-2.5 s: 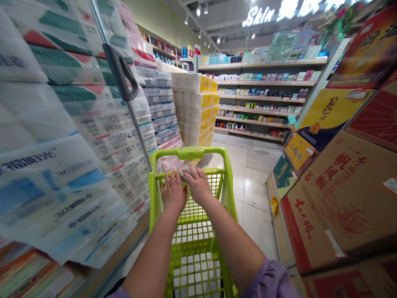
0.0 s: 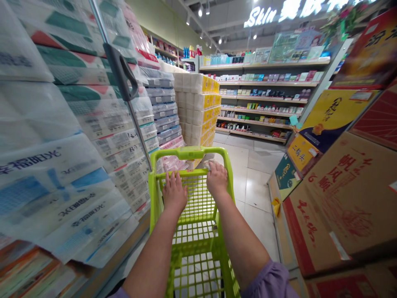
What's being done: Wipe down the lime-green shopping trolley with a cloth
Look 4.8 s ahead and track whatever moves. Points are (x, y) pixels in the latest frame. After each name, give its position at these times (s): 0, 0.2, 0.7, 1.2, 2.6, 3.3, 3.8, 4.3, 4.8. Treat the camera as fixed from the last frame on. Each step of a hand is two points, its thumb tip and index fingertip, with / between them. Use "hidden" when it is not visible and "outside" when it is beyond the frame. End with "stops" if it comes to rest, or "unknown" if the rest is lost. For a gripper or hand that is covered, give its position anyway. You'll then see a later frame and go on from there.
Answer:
crumpled grey-white cloth: (210, 166) (207, 168) (205, 167) (185, 170) (169, 169) (148, 173) (148, 196) (155, 215) (180, 191)
left hand: (184, 186)/(177, 173) (184, 186)/(177, 173) (183, 186)/(177, 173) (183, 186)/(177, 174) (177, 182)/(180, 170) (159, 183)/(159, 171) (151, 213)/(161, 199) (158, 233)/(168, 216) (176, 200)/(178, 184)
right hand: (210, 172)/(207, 164) (205, 172)/(203, 166) (207, 176)/(202, 167) (189, 187)/(182, 172) (196, 182)/(196, 169) (196, 183)/(195, 169) (201, 187)/(194, 169) (208, 204)/(209, 188) (191, 193)/(186, 193)

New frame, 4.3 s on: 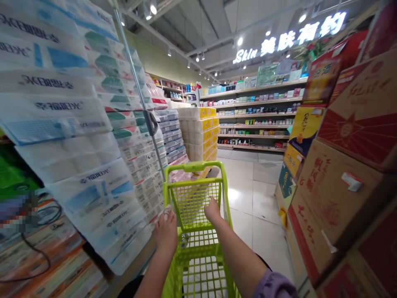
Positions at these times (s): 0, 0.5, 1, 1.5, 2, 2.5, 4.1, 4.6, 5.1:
crumpled grey-white cloth: (167, 214) (185, 195) (206, 189) (207, 187) (204, 186) (205, 211) (210, 137) (208, 125) (208, 140)
lime-green trolley's hinged mesh panel: (195, 204) (195, 204) (197, 203) (198, 202) (196, 208) (203, 216) (197, 163) (199, 156) (197, 159)
left hand: (169, 226)/(176, 215) (181, 202)/(183, 190) (195, 211)/(193, 204) (196, 212)/(194, 203) (194, 214)/(192, 219) (197, 217)/(197, 219) (182, 210)/(181, 200) (172, 217)/(173, 206) (169, 214)/(169, 202)
right hand: (208, 207)/(208, 193) (193, 196)/(189, 197) (205, 192)/(204, 189) (205, 190)/(204, 187) (204, 196)/(202, 187) (209, 228)/(199, 219) (208, 149)/(209, 138) (205, 139)/(206, 128) (203, 153)/(206, 146)

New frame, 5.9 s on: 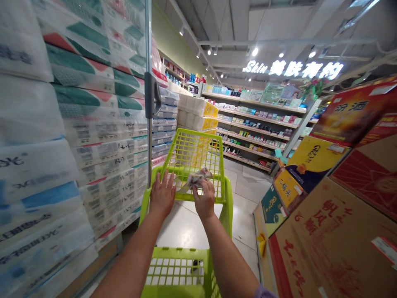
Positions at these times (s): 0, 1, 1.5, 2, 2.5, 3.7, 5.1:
crumpled grey-white cloth: (198, 178) (200, 167) (194, 169) (187, 171) (196, 167) (187, 169) (181, 175)
left hand: (174, 187)/(173, 174) (175, 188)/(175, 174) (174, 188)/(175, 175) (174, 188)/(176, 175) (175, 187)/(175, 173) (174, 187)/(174, 174) (178, 192)/(186, 177)
right hand: (196, 187)/(196, 183) (199, 176)/(196, 166) (193, 178)/(190, 168) (190, 180)/(184, 172) (194, 176)/(188, 167) (189, 178)/(183, 169) (184, 182)/(190, 163)

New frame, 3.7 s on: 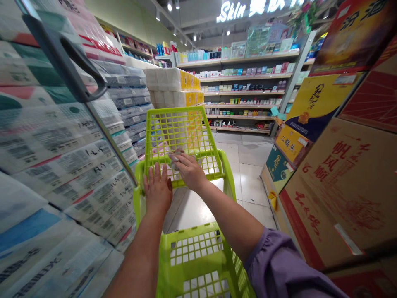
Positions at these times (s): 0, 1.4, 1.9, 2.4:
crumpled grey-white cloth: (176, 156) (171, 164) (171, 167) (171, 171)
left hand: (169, 179)/(165, 166) (174, 183)/(178, 165) (170, 181)/(178, 168) (176, 182)/(180, 168)
right hand: (182, 165)/(173, 158) (178, 171)/(178, 149) (178, 169)/(184, 148) (181, 166)/(186, 148)

